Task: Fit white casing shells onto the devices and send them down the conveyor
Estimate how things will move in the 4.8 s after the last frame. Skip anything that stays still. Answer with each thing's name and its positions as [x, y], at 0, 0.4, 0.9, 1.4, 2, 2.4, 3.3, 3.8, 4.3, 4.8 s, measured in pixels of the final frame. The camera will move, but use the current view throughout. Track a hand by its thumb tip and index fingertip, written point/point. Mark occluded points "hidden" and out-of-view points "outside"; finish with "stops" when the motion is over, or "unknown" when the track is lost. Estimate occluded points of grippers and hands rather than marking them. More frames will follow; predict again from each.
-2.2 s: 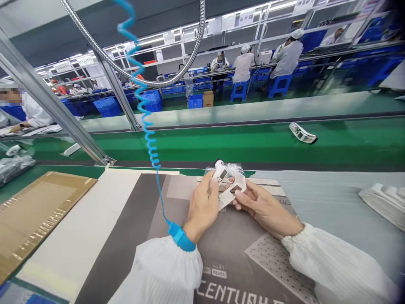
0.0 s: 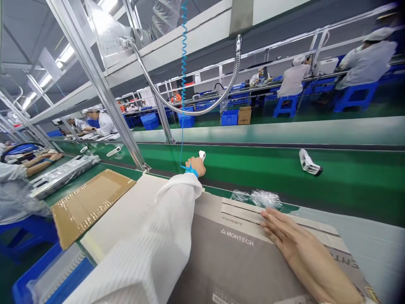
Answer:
white thermometer body with circuit board: [201, 158] [154, 158] stops
white casing shell: [201, 157] [154, 158] stops
white thermometer body with circuit board: [309, 163] [309, 163] [309, 163] [260, 160] [244, 216] [219, 194] [220, 195] [226, 195] [221, 193] [237, 205]
white casing shell: hidden hidden hidden hidden hidden hidden hidden outside outside [267, 235]
left hand: [208, 165]/[204, 162] [223, 199]/[220, 184] [227, 210]/[231, 207] [229, 210]/[233, 208] [256, 221]/[259, 218] [228, 199]/[230, 200] [227, 195]/[228, 200] [237, 200]/[235, 204] [237, 198]/[234, 198] [257, 223]/[245, 208]
right hand: [269, 213]/[265, 208] [268, 216]/[267, 210] [273, 196]/[272, 194] [266, 164]/[266, 161] [272, 210]/[267, 204] [265, 203]/[265, 209] [272, 198]/[273, 199] outside unknown

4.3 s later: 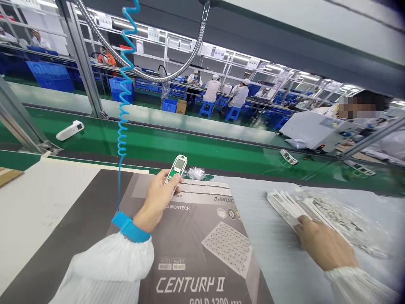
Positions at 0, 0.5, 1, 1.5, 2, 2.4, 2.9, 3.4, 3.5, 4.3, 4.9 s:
white thermometer body with circuit board: [175, 171] [186, 179] [197, 180] [223, 201] [199, 192] [212, 191] [147, 146] [77, 133] stops
white casing shell: [257, 205] [208, 198] [204, 187] [226, 204] [200, 194] [213, 194] [148, 145] [77, 132] stops
left hand: [184, 174]/[179, 175] [196, 191]/[186, 182] [190, 185]/[192, 178] [217, 212]/[207, 203] [210, 196]/[209, 185] [202, 201]/[200, 194] [148, 150]/[146, 145] [159, 163]/[156, 158] [166, 172]/[164, 169] [174, 185]/[174, 181] [174, 185]/[174, 181]

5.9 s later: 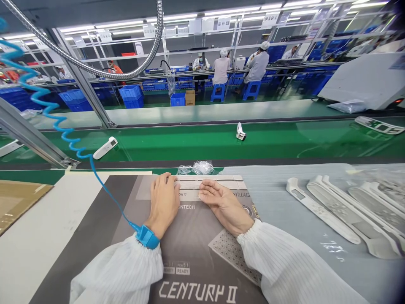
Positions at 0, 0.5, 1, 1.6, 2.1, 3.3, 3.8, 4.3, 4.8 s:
white thermometer body with circuit board: [240, 132] [240, 132] [220, 132] [199, 146] [182, 182] [156, 173] [163, 176] [188, 177] [213, 191]
white casing shell: [321, 211] [321, 211] [321, 211] [321, 211] [321, 211] [279, 192] [180, 182] [192, 183] [215, 196]
left hand: [176, 185]/[177, 180] [167, 186]/[177, 178] [170, 183]/[179, 178] [175, 175]/[171, 163] [196, 190]/[200, 193] [183, 174]/[183, 175] [191, 179]/[191, 182] [197, 187]/[198, 177] [219, 204]/[208, 197]
right hand: [200, 198]/[204, 183] [199, 198]/[203, 184] [224, 145]/[225, 140] [215, 129]/[209, 129] [210, 173]/[208, 174] [269, 177]/[271, 174] [205, 175]/[204, 161] [207, 179]/[206, 168] [230, 169]/[225, 178]

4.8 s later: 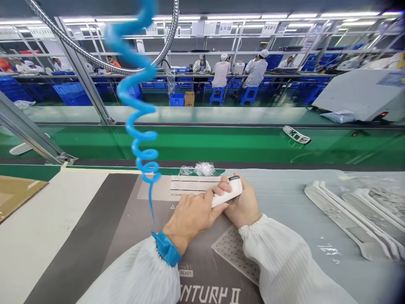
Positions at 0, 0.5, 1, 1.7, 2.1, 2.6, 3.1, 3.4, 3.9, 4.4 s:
white thermometer body with circuit board: [225, 193] [191, 189] [200, 188] [158, 141] [153, 145] stops
white casing shell: [226, 198] [191, 192] [198, 185] [157, 140] [153, 144] stops
stack of white casing shells: [348, 217] [348, 217] [348, 217] [348, 217] [348, 217] [348, 217] [348, 217] [348, 217] [354, 212] [369, 220]
left hand: [223, 206]/[211, 198] [213, 192]/[214, 179] [194, 177]/[196, 194] [153, 154]/[153, 145] [163, 163]/[161, 158] [171, 182]/[171, 185] [174, 183]/[174, 183] [172, 174]/[167, 171] [170, 178]/[169, 176] [169, 178]/[168, 177]
right hand: [234, 172]/[230, 181] [214, 180]/[204, 180] [217, 177]/[210, 173] [209, 185]/[210, 179] [211, 187]/[215, 176] [214, 180]/[215, 173] [214, 183]/[215, 176] [212, 182]/[212, 176] [335, 207]/[348, 208] [341, 210]/[365, 211]

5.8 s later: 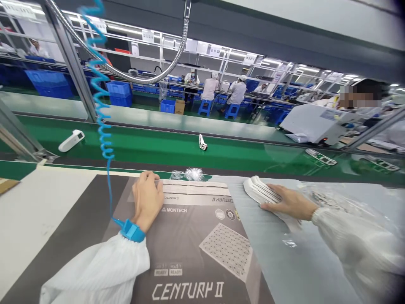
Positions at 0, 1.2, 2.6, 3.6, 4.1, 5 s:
white thermometer body with circuit board: [202, 143] [185, 142] [155, 172] [174, 178] [160, 175] [197, 183]
white casing shell: hidden hidden hidden [226, 210] [187, 185] [198, 188]
left hand: [159, 181]/[159, 179] [158, 188]/[164, 182] [159, 177]/[160, 177] [196, 194]/[183, 182] [166, 173]/[165, 180] [196, 193]/[193, 184]
right hand: [263, 200]/[265, 184] [188, 146]/[189, 142] [191, 174]/[191, 178] [225, 210]/[217, 197] [195, 191]/[194, 181] [208, 182]/[199, 175]

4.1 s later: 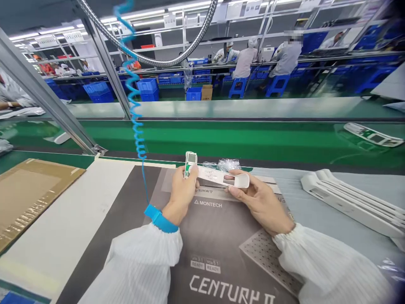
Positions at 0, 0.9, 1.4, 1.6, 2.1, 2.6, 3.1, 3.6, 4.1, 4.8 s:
white thermometer body with circuit board: [190, 166] [233, 177] [264, 198] [234, 181] [234, 184] [233, 185] [230, 184] [172, 135] [167, 138] [167, 138]
white casing shell: [221, 178] [236, 182] [265, 202] [234, 185] [235, 188] [230, 183] [228, 181] [172, 134] [167, 137] [167, 137]
left hand: [196, 164]/[194, 171] [232, 188]/[228, 177] [259, 216]/[239, 202] [237, 190]/[224, 175] [242, 199]/[233, 177] [218, 176]/[224, 199] [224, 176]/[224, 189] [175, 135]/[170, 134] [186, 168]/[183, 163] [192, 176]/[199, 184]
right hand: [231, 186]/[229, 173] [249, 175]/[235, 167] [269, 168]/[262, 186] [252, 169]/[239, 172] [250, 173]/[244, 175] [255, 173]/[240, 165] [248, 174]/[238, 166] [236, 179]/[234, 169] [234, 185]/[235, 171] [237, 177]/[237, 167]

